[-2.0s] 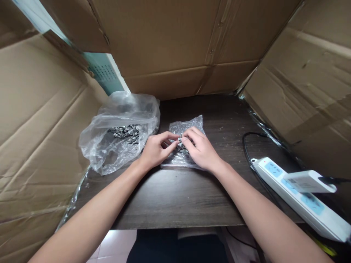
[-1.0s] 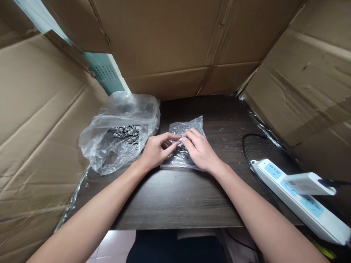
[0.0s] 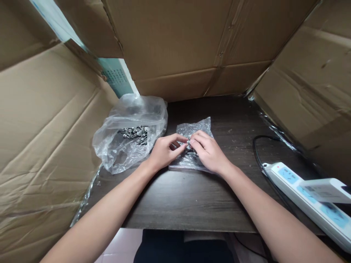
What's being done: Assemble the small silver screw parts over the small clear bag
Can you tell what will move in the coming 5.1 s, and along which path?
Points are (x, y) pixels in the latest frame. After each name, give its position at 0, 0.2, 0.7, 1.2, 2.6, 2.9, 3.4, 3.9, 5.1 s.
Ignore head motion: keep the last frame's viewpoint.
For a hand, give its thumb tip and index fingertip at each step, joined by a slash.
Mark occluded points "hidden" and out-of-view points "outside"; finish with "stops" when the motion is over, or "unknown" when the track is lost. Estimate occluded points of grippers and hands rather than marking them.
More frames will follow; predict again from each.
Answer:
left hand: (186, 145)/(187, 143) (186, 146)/(188, 144) (187, 147)/(189, 144) (187, 149)/(189, 137) (151, 129)/(151, 124) (189, 137)/(191, 132) (183, 150)/(188, 146) (190, 155)/(189, 153) (180, 144)/(186, 143)
right hand: (190, 139)/(192, 149) (190, 140)/(193, 152) (191, 137)/(192, 148) (189, 139)/(190, 148) (191, 150)/(192, 151) (183, 151)/(184, 147) (193, 149)/(190, 149) (198, 143)/(194, 143) (192, 152)/(190, 152)

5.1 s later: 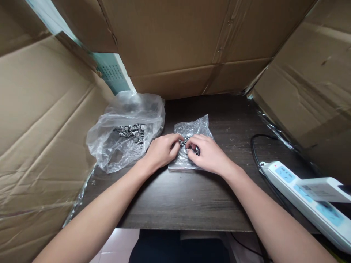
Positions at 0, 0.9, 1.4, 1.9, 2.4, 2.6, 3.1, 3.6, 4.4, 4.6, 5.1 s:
left hand: (177, 143)/(183, 142) (182, 149)/(181, 147) (181, 140)/(178, 146) (186, 147)/(182, 149) (183, 154)/(181, 152) (183, 154)/(179, 152) (183, 153)/(179, 153) (183, 154)/(180, 155) (184, 153)/(179, 155) (186, 153)/(182, 154) (185, 143)/(183, 146)
right hand: (190, 151)/(187, 151) (192, 142)/(188, 140) (195, 142)/(190, 140) (195, 147)/(187, 146) (197, 158)/(190, 160) (197, 159)/(188, 159) (196, 153)/(188, 150) (196, 152)/(192, 150) (193, 147)/(194, 149) (196, 142)/(193, 143) (194, 143)/(185, 141)

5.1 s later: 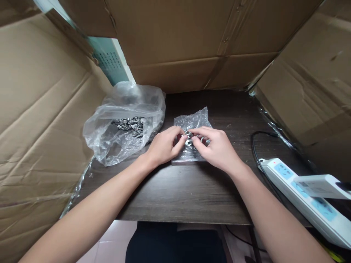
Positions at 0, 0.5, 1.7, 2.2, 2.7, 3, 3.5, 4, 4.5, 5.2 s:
small silver washer: (188, 143) (188, 143) (188, 143) (189, 144) (190, 145) (191, 143) (193, 138) (187, 141) (188, 137) (189, 136)
left hand: (185, 137)/(183, 140) (185, 137)/(183, 139) (182, 136)/(176, 143) (183, 140)/(184, 138) (183, 140)/(185, 138) (183, 141)/(185, 138) (184, 142)/(183, 142) (183, 141)/(183, 142) (184, 141)/(185, 140) (185, 140)/(186, 139)
right hand: (194, 138)/(186, 135) (190, 138)/(185, 136) (194, 139)/(188, 138) (194, 142)/(192, 143) (193, 146)/(191, 144) (192, 148)/(191, 146) (194, 139)/(195, 139) (189, 142)/(191, 142) (190, 139)/(188, 136) (190, 137)/(189, 139)

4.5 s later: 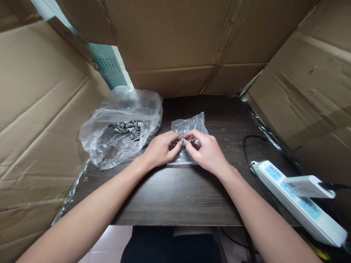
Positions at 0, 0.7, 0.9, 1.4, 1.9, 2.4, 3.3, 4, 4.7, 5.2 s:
right hand: (187, 143)/(184, 140) (187, 141)/(185, 143) (186, 139)/(192, 151) (192, 142)/(187, 141) (191, 142)/(185, 141) (191, 144)/(183, 140) (188, 141)/(185, 141) (189, 138)/(190, 142) (188, 140)/(187, 143) (193, 141)/(187, 141)

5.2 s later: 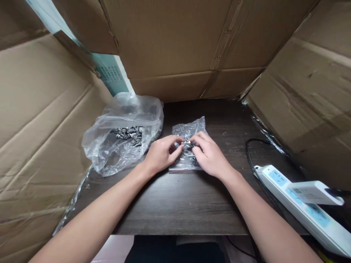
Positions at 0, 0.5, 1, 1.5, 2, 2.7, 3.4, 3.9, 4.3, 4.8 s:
right hand: (194, 146)/(188, 146) (194, 146)/(188, 147) (195, 147)/(188, 146) (195, 147)/(185, 141) (195, 145)/(184, 141) (193, 147)/(185, 146) (188, 142)/(189, 149) (188, 141)/(193, 152) stops

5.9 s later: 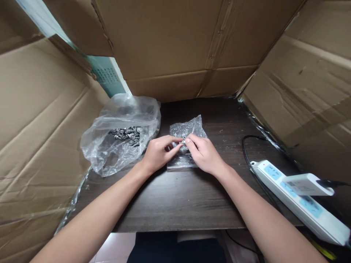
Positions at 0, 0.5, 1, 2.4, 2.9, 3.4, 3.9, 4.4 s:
left hand: (182, 145)/(183, 141) (182, 146)/(184, 142) (182, 146)/(183, 141) (179, 146)/(185, 139) (180, 149)/(182, 139) (180, 149)/(184, 134) (180, 149)/(179, 148) (181, 148)/(182, 147)

